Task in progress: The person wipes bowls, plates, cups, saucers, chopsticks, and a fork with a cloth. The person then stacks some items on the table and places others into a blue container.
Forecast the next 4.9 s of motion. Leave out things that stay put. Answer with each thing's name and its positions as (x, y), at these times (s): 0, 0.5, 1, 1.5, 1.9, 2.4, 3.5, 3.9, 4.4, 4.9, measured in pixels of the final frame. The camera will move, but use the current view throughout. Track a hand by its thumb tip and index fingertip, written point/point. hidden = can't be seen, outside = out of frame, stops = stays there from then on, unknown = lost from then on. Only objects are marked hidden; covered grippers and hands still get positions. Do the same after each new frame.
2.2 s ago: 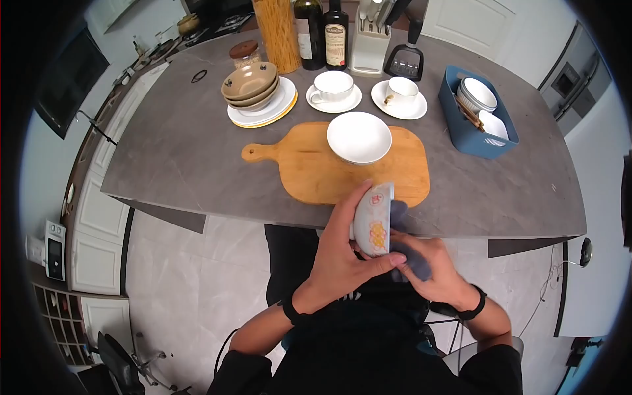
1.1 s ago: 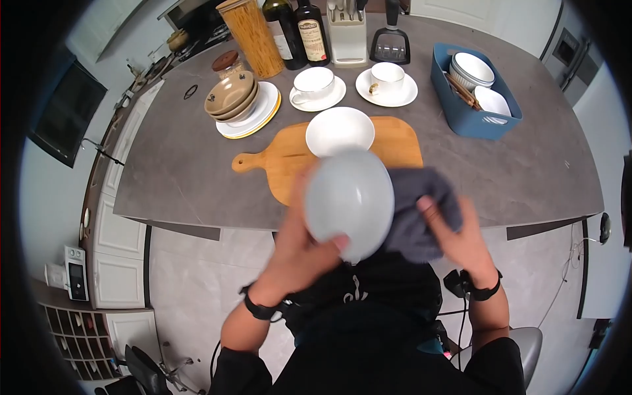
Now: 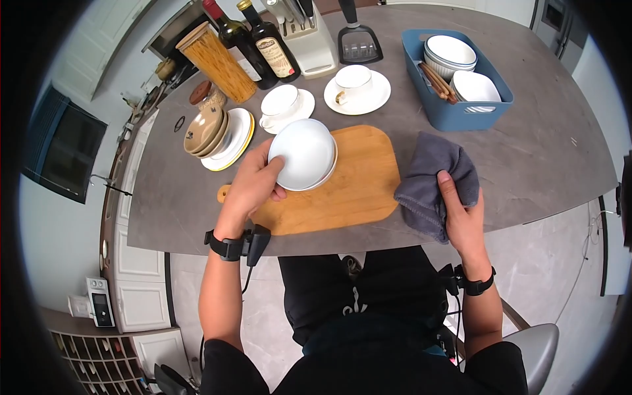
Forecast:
dark gray cloth: (434, 183) (433, 184) (438, 181) (439, 181) (469, 203) (330, 207) (367, 311) (313, 303) (357, 282) (326, 264)
blue-rimmed patterned bowl: (450, 51) (450, 51) (460, 52) (462, 37) (365, 121) (343, 271) (330, 261) (320, 263) (306, 265) (353, 305)
left hand: (282, 158)/(290, 146) (289, 129)/(262, 109) (450, 57)/(455, 56) (459, 37)/(452, 32) (360, 159)/(352, 104) (325, 306)/(324, 282) (340, 321)/(304, 216) (264, 245)/(334, 224) (337, 312)/(298, 217) (341, 296)/(342, 241)
right hand: (444, 171)/(433, 170) (442, 176)/(438, 162) (450, 174)/(446, 158) (450, 175)/(446, 159) (480, 229)/(478, 187) (333, 213)/(326, 189) (355, 272)/(350, 242) (352, 317)/(319, 285) (341, 284)/(329, 258) (355, 271)/(323, 230)

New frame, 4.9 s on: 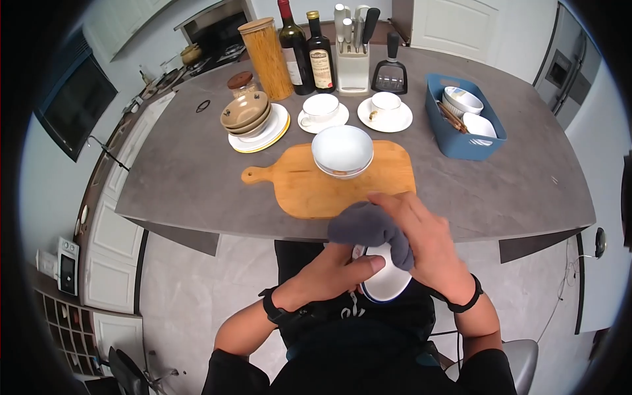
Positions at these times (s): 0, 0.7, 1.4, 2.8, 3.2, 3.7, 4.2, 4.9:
dark gray cloth: (370, 229) (443, 174) (443, 172) (387, 208) (403, 196) (372, 250) (369, 286) (378, 250)
blue-rimmed patterned bowl: (383, 274) (343, 137) (344, 148) stops
white bowl with blue and beige patches: (463, 99) (463, 99) (463, 99) hidden (370, 217) (345, 178) (345, 214) (341, 213)
left hand: (378, 261)/(378, 218) (319, 136)/(326, 122) (360, 93)/(345, 82) (386, 214)/(395, 187) (344, 258)/(357, 232) (350, 233)/(363, 211) (326, 226)/(326, 180) (360, 245)/(334, 174)
right hand: (391, 239)/(376, 197) (447, 171)/(446, 168) (447, 175)/(448, 172) (377, 228)/(385, 171) (400, 165)/(377, 160) (360, 225)/(354, 201) (383, 237)/(366, 226) (363, 257)/(353, 245)

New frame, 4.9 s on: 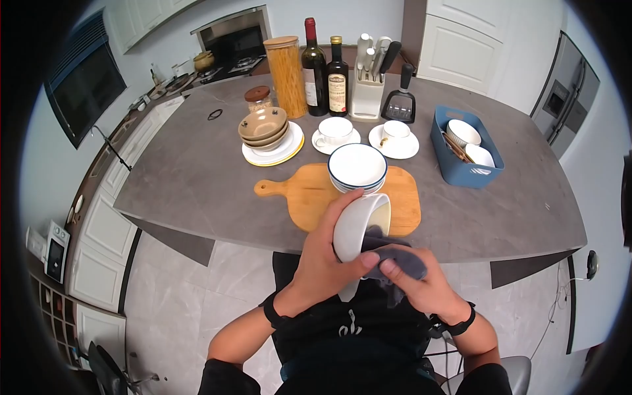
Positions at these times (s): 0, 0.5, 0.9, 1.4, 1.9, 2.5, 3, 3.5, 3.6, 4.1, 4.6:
dark gray cloth: (393, 262) (379, 246) (418, 218) (442, 211) (439, 214) (433, 211) (434, 212) (448, 226) (449, 216) (393, 205) (373, 265)
white bowl with blue and beige patches: (361, 227) (388, 284) (384, 220) (358, 153) (358, 160) stops
white ribbed bowl: (463, 133) (463, 133) (463, 133) (463, 133) (463, 133) (463, 133) (473, 132) (446, 120) (427, 172) (376, 243) (364, 198)
left hand: (380, 256)/(359, 191) (391, 263)/(385, 235) (380, 238)/(373, 177) (336, 146)/(340, 152) (343, 157)/(343, 155) (467, 126)/(465, 125) (462, 129)/(462, 128) (445, 127)/(446, 120) (423, 189)/(427, 169) (362, 270)/(366, 258) (342, 254)/(347, 233)
right hand: (381, 267)/(369, 257) (393, 256)/(382, 212) (423, 215)/(428, 203) (456, 200)/(448, 199) (457, 203)/(452, 198) (458, 204)/(456, 195) (461, 203)/(459, 194) (480, 212)/(465, 201) (477, 216)/(459, 199) (393, 184)/(360, 183) (385, 218)/(360, 209)

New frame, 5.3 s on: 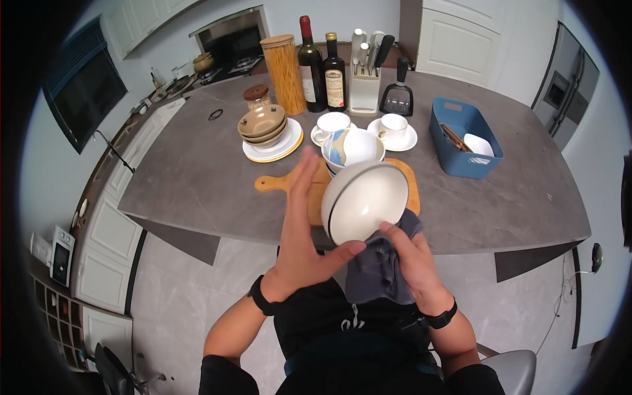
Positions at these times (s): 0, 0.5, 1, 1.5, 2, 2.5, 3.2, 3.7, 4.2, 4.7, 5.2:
dark gray cloth: (380, 267) (369, 226) (390, 239) (402, 194) (406, 199) stops
white bowl with blue and beige patches: (353, 149) (353, 149) (353, 149) (353, 149) (353, 149) (353, 149) (353, 149) (353, 149) (348, 151) (419, 87) (462, 114)
white ribbed bowl: (365, 202) (340, 256) (354, 194) (331, 134) (414, 133) (468, 115) (460, 123) stops
left hand: (367, 241)/(334, 172) (318, 196)/(349, 196) (367, 226)/(347, 157) (293, 111)/(324, 122) (319, 152)/(334, 130) (300, 195)/(299, 198) (306, 202)/(304, 204) (308, 202)/(305, 203) (308, 204)/(304, 205) (331, 212)/(318, 176) (329, 213)/(319, 176)
right hand: (385, 224)/(374, 208) (380, 253)/(356, 221) (387, 231)/(367, 214) (394, 218)/(397, 185) (437, 129)/(427, 143) (481, 111)/(483, 123) (473, 134)/(480, 133) (453, 127)/(460, 123) (356, 178)/(338, 125) (428, 103)/(417, 65) (460, 123)/(463, 104)

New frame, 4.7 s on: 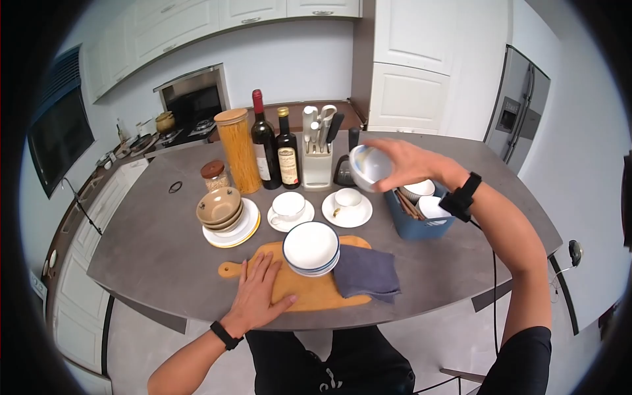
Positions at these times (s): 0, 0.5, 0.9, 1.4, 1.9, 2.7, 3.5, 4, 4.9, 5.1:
pale bowl with orange pattern: hidden hidden hidden hidden hidden (312, 251) (312, 251) (306, 250) (417, 167) (419, 175)
blue-rimmed patterned bowl: (311, 247) (311, 247) (311, 247) (311, 247) (302, 250) (414, 165) (414, 178) (416, 187) stops
white bowl with blue and beige patches: (370, 168) (415, 177) (416, 180) (415, 185) (415, 185) (415, 185) hidden hidden hidden hidden
left hand: (295, 298)/(278, 264) (294, 298)/(279, 263) (290, 294)/(278, 262) (249, 265)/(263, 262) (245, 228)/(264, 237) (267, 222)/(272, 238) (270, 223)/(275, 238) (260, 217)/(265, 227) (271, 218)/(277, 229) (272, 218)/(277, 231)
right hand: (379, 185)/(368, 142) (414, 187)/(416, 164) (413, 195)/(420, 172) (304, 262)/(297, 204) (304, 281)/(292, 225) (404, 179)/(414, 145) (400, 188)/(412, 160) (308, 283)/(299, 224) (407, 177)/(417, 151) (411, 183)/(420, 161)

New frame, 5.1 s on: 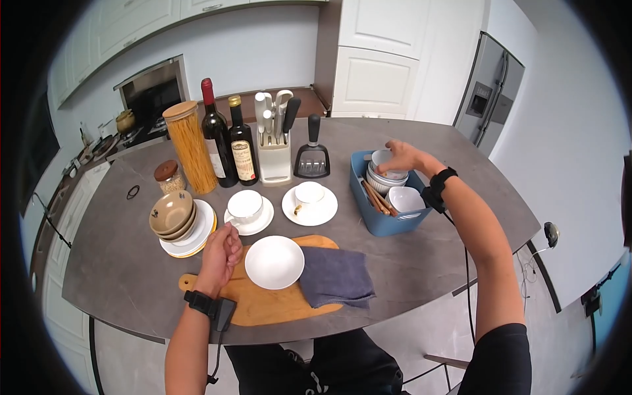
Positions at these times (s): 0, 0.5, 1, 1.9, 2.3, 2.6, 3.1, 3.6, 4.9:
round white bowl: (275, 262) (275, 262) (255, 279) (390, 153) (387, 159) (391, 161) (391, 161) (391, 161) hidden
square white bowl: (406, 200) (406, 200) (406, 200) (406, 200) (406, 200) (406, 200) (405, 200) (399, 198) (376, 176)
left hand: (227, 223)/(233, 237) (229, 223)/(235, 237) (247, 230)/(249, 243) stops
right hand: (379, 173)/(389, 148) (369, 167)/(382, 141) (269, 298)/(257, 239) (376, 162)/(390, 137) (373, 170)/(389, 147) (396, 183)/(415, 184) (392, 213)/(404, 197) (387, 213)/(388, 195) (370, 201)/(384, 146)

